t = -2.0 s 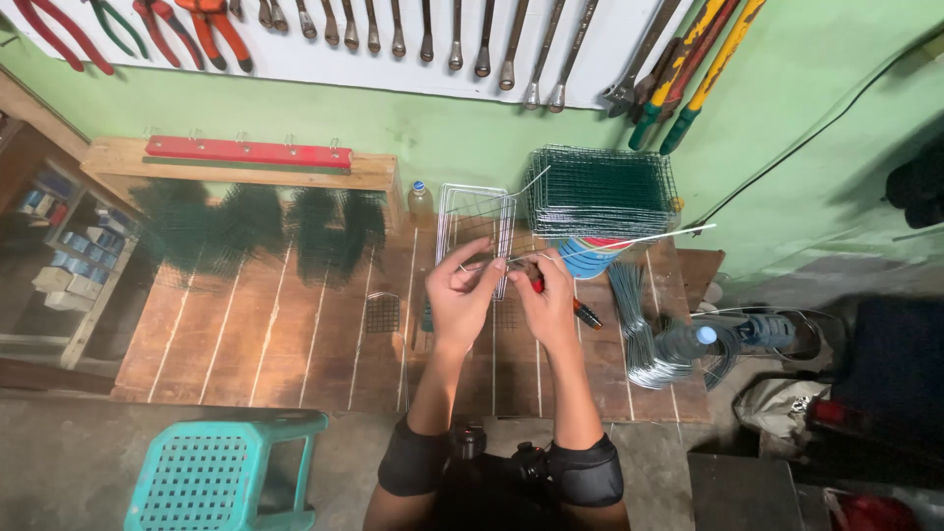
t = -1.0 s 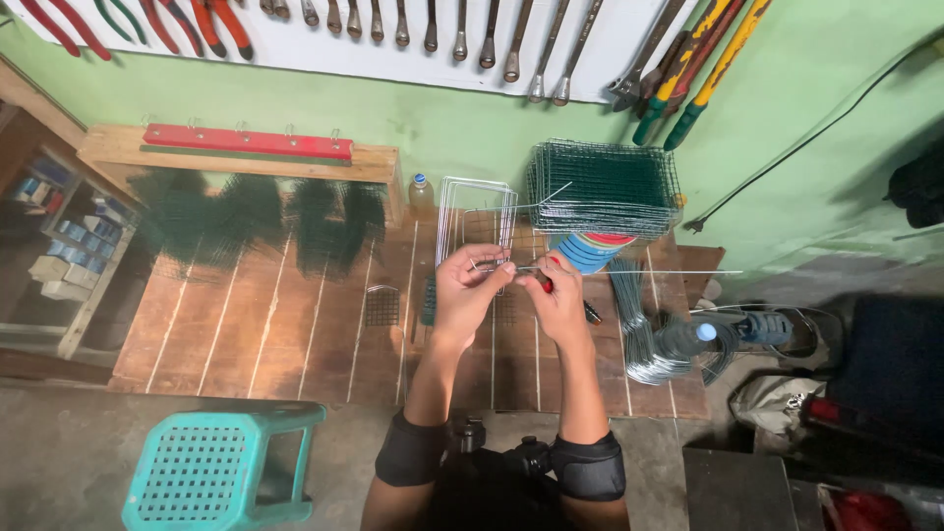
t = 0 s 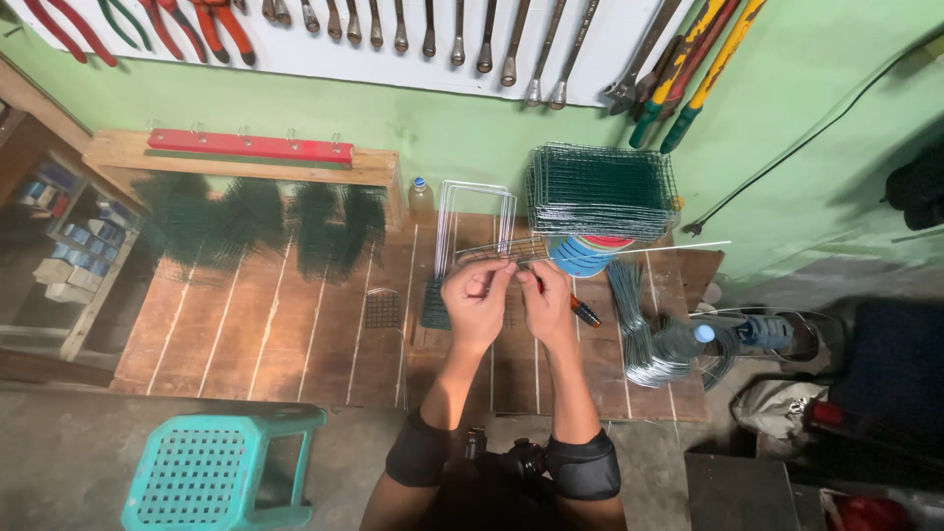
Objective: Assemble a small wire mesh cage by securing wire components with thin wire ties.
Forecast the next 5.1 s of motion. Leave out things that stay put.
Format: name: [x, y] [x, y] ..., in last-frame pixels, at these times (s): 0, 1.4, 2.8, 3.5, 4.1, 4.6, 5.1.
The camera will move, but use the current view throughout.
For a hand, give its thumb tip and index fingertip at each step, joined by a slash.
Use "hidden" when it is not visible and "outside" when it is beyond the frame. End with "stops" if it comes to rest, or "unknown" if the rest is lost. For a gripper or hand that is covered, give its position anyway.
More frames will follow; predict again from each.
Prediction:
red-handled pliers: [534, 277] [553, 277] [517, 306] [542, 277] [535, 282] [516, 313] [546, 277]
long bent wire rod: [568, 255] [561, 244] [547, 245] [586, 271] [582, 264] [545, 251] [589, 264]
left hand: [508, 267]/[505, 262] [501, 273]/[497, 242] [499, 271]/[514, 257] [510, 287]/[517, 253] [510, 283]/[510, 250] [504, 266]/[510, 247] [509, 279]/[515, 248]
right hand: [520, 270]/[534, 282] [531, 264]/[534, 264] [517, 275]/[514, 311] [521, 291]/[534, 257] [516, 286]/[518, 272] [516, 278]/[509, 307] [526, 290]/[535, 266]

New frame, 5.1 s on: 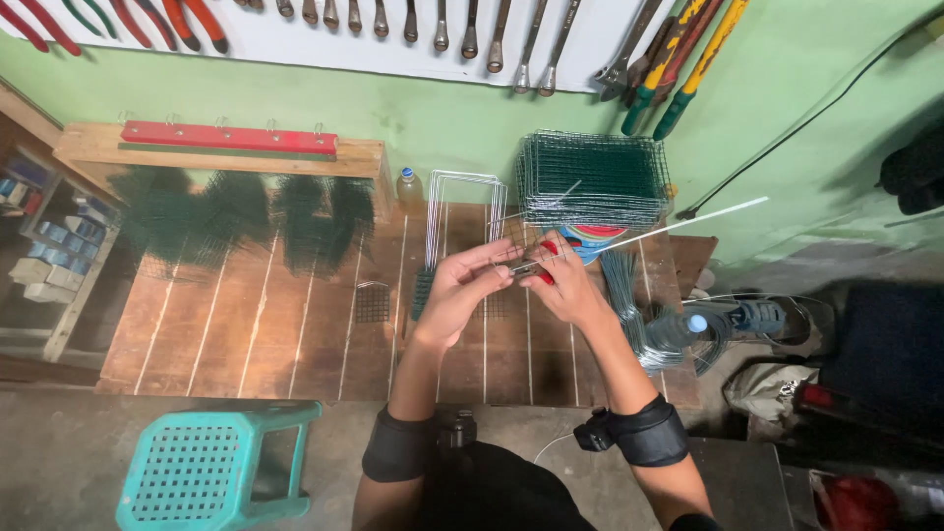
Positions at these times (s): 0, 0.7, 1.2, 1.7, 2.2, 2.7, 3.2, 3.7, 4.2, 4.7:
red-handled pliers: [540, 268] [537, 274] [517, 285] [524, 287] [516, 265] [523, 224] [512, 240] [506, 241] [489, 249] [482, 253]
long bent wire rod: [583, 255] [581, 269] [545, 249] [537, 247] [508, 232] [485, 225] [512, 187] [504, 170] [483, 189] [479, 194]
small wire mesh piece: [525, 248] [521, 249] [487, 246] [468, 232] [429, 237] [397, 225] [454, 191] [447, 182] [442, 200] [439, 204]
left hand: [502, 271]/[508, 240] [497, 280]/[508, 252] [488, 273]/[486, 236] [478, 269]/[471, 234] [444, 262]/[425, 233] [409, 235]/[410, 222] [449, 218]/[445, 205] [442, 218]/[436, 195] [434, 226]/[426, 218] [423, 229]/[396, 230]
right hand: [520, 282]/[528, 257] [518, 289]/[521, 270] [484, 292]/[507, 269] [498, 280]/[511, 269] [493, 251]/[497, 259] [504, 211]/[496, 215] [489, 224]/[499, 236] [480, 228]/[496, 250] [464, 233]/[469, 232] [458, 238]/[463, 243]

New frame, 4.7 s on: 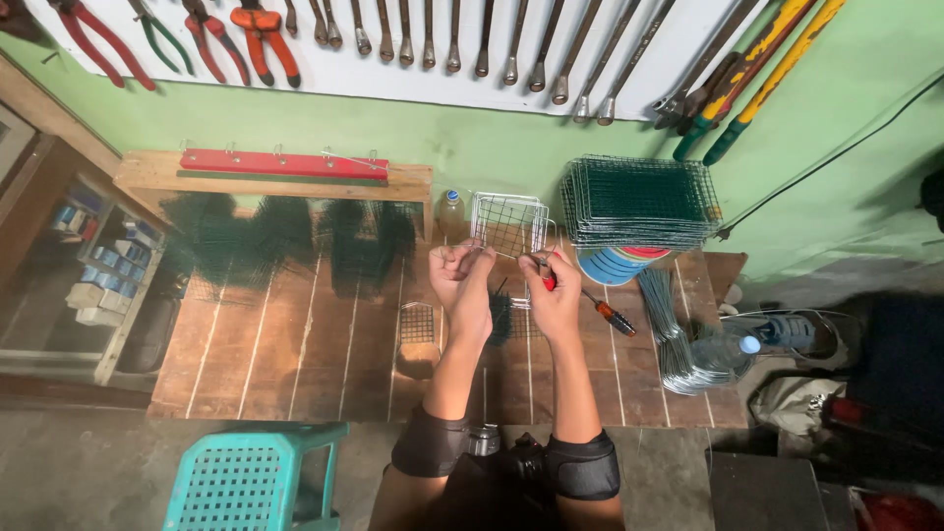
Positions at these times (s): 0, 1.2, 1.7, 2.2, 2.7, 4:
red-handled pliers: [546, 276] [551, 276] [552, 274] [547, 283] [552, 285] [562, 287]
small wire mesh piece: [503, 229] [511, 228] [510, 228] [510, 233] [511, 235] [503, 252]
left hand: [487, 252]/[459, 254] [507, 260]/[500, 241] [507, 262]/[499, 239] [510, 266]/[501, 241] [512, 268]/[506, 245] [505, 273]/[506, 258]

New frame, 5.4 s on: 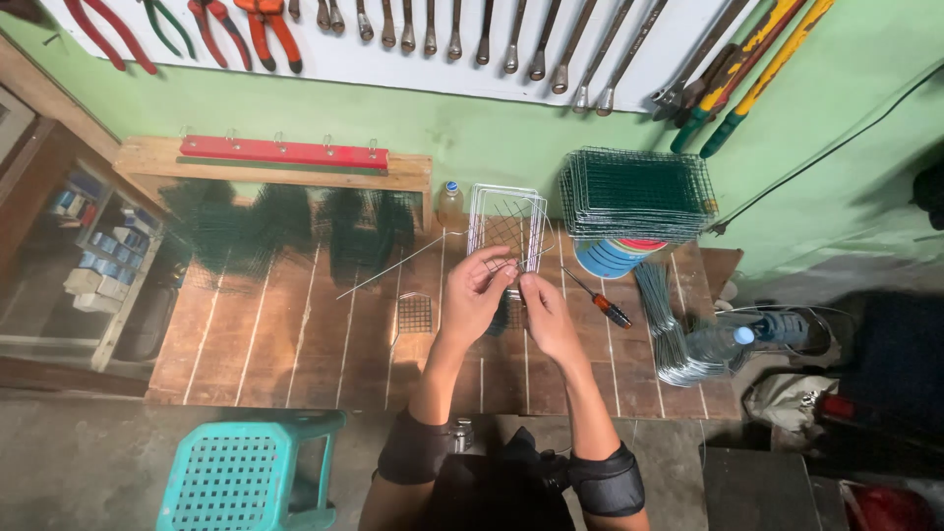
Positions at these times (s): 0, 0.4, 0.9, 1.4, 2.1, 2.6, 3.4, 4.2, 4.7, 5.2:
red-handled pliers: [525, 298] [522, 303] [525, 309] [550, 280] [544, 284] [520, 312] [548, 291] [539, 297] [541, 308] [572, 268]
long bent wire rod: [499, 218] [499, 219] [513, 243] [535, 223] [534, 218] [536, 220] [533, 251] [533, 222] [529, 213] [552, 196]
small wire mesh piece: [506, 236] [506, 235] [502, 259] [515, 256] [514, 254] [507, 253] [511, 273] [507, 262] [503, 251] [509, 233]
left hand: [509, 271]/[508, 249] [508, 269]/[507, 248] [501, 272]/[514, 257] [517, 287]/[517, 252] [519, 289]/[518, 252] [511, 280]/[510, 254] [508, 304]/[521, 272] [512, 294]/[511, 258] [507, 282]/[505, 249] [521, 264]/[516, 227]
right hand: [526, 277]/[511, 288] [525, 275]/[515, 301] [525, 270]/[522, 307] [530, 294]/[537, 268] [525, 289]/[536, 287] [524, 290]/[515, 311] [536, 314]/[531, 297] [531, 300]/[531, 303] [512, 306]/[530, 299] [545, 254]/[548, 265]

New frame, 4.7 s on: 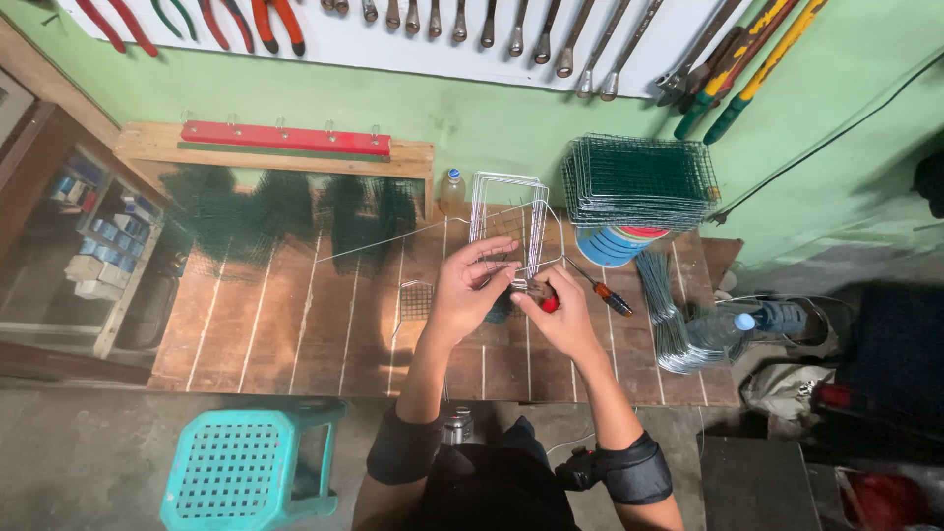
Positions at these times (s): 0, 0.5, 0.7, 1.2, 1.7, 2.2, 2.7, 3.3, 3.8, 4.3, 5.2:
red-handled pliers: [544, 298] [576, 258] [577, 257] [563, 271] [558, 270] [557, 270] [558, 271] [555, 270] [555, 271] [554, 271] [548, 276]
long bent wire rod: [534, 202] [557, 185] [569, 180] [560, 198] [557, 197] [557, 200] [562, 195] [558, 196] [558, 196] [556, 196] [549, 204]
small wire mesh piece: [507, 240] [514, 222] [513, 208] [507, 225] [509, 224] [510, 222] [512, 217] [510, 218] [510, 216] [509, 217] [505, 224]
left hand: [511, 272]/[509, 239] [525, 253]/[520, 216] [521, 255]/[519, 225] [503, 263]/[509, 240] [501, 258]/[500, 238] [502, 251]/[491, 234] [508, 258]/[504, 239] [506, 253]/[501, 242] [507, 249]/[497, 237] [492, 246]/[489, 227] [502, 253]/[481, 230]
right hand: [516, 296]/[533, 289] [548, 244]/[552, 255] [557, 235]/[555, 242] [544, 252]/[545, 261] [535, 253]/[537, 261] [534, 251]/[535, 259] [540, 248]/[541, 261] [534, 249]/[533, 259] [534, 249]/[536, 267] [534, 249]/[539, 270] [525, 255]/[531, 275]

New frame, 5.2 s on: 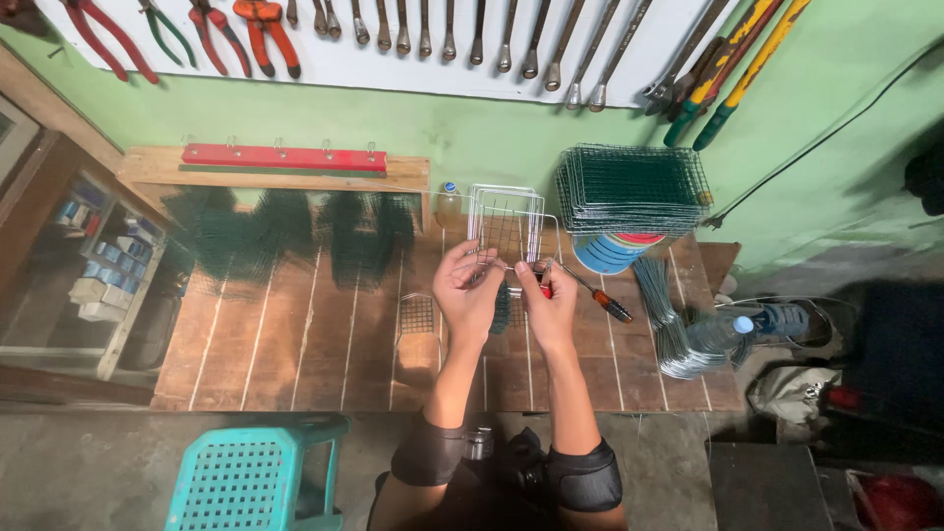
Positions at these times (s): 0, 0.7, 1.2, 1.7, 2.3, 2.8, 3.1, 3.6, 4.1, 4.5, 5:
red-handled pliers: [544, 285] [546, 283] [547, 282] [558, 280] [583, 280] [585, 284] [585, 289] [589, 289] [595, 290] stops
long bent wire rod: [543, 215] [548, 213] [543, 214] [546, 208] [573, 208] [569, 211] [571, 216] [575, 216] [584, 219] stops
small wire mesh piece: [501, 236] [505, 234] [505, 236] [509, 233] [528, 229] [526, 236] [530, 237] [533, 237] [537, 236] stops
left hand: [499, 264]/[478, 242] [505, 267]/[485, 237] [495, 263]/[483, 240] [497, 256]/[482, 235] [542, 277]/[537, 244] [543, 277]/[531, 251] [540, 273]/[526, 253] [549, 277]/[533, 252] [550, 273]/[540, 254] [552, 275]/[552, 251] [554, 271]/[550, 249]
right hand: [522, 265]/[528, 284] [524, 264]/[524, 279] [528, 265]/[538, 288] [543, 260]/[541, 277] [568, 262]/[565, 275] [568, 267]/[573, 286] [565, 270]/[575, 296] [567, 271]/[581, 298] [570, 273]/[592, 297] [580, 273]/[583, 292] [580, 273]/[591, 296]

